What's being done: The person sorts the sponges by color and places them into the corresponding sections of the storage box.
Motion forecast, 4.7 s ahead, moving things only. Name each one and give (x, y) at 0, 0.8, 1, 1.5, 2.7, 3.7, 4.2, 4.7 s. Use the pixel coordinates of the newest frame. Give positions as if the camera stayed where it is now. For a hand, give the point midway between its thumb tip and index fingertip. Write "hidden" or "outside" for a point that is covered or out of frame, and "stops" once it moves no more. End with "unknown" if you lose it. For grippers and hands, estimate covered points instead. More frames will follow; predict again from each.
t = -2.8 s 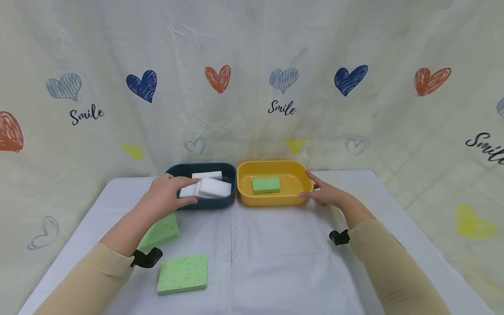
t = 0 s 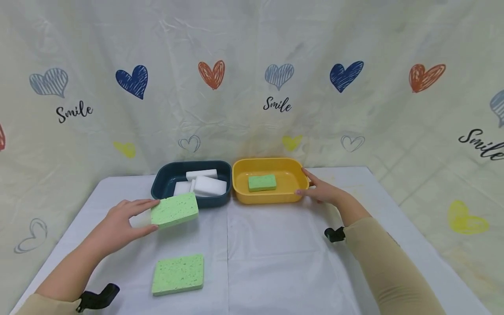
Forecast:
green speckled sponge: (175, 210) (230, 186) (246, 181) (271, 179) (286, 184) stops
left hand: (165, 215) (222, 189) (239, 183) (267, 179) (281, 179) (237, 200) (209, 240) (200, 271)

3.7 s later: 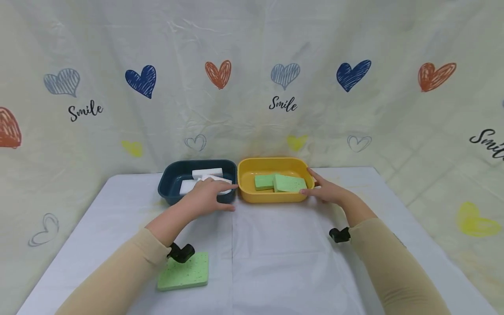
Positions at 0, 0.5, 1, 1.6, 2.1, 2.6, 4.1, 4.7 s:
green speckled sponge: (184, 272) (184, 272) (181, 270) (185, 268) (198, 253) (218, 235) (213, 234) (224, 208)
left hand: (242, 198) (214, 237) (206, 268) (204, 273) (214, 256) (229, 241) (209, 239) (219, 212)

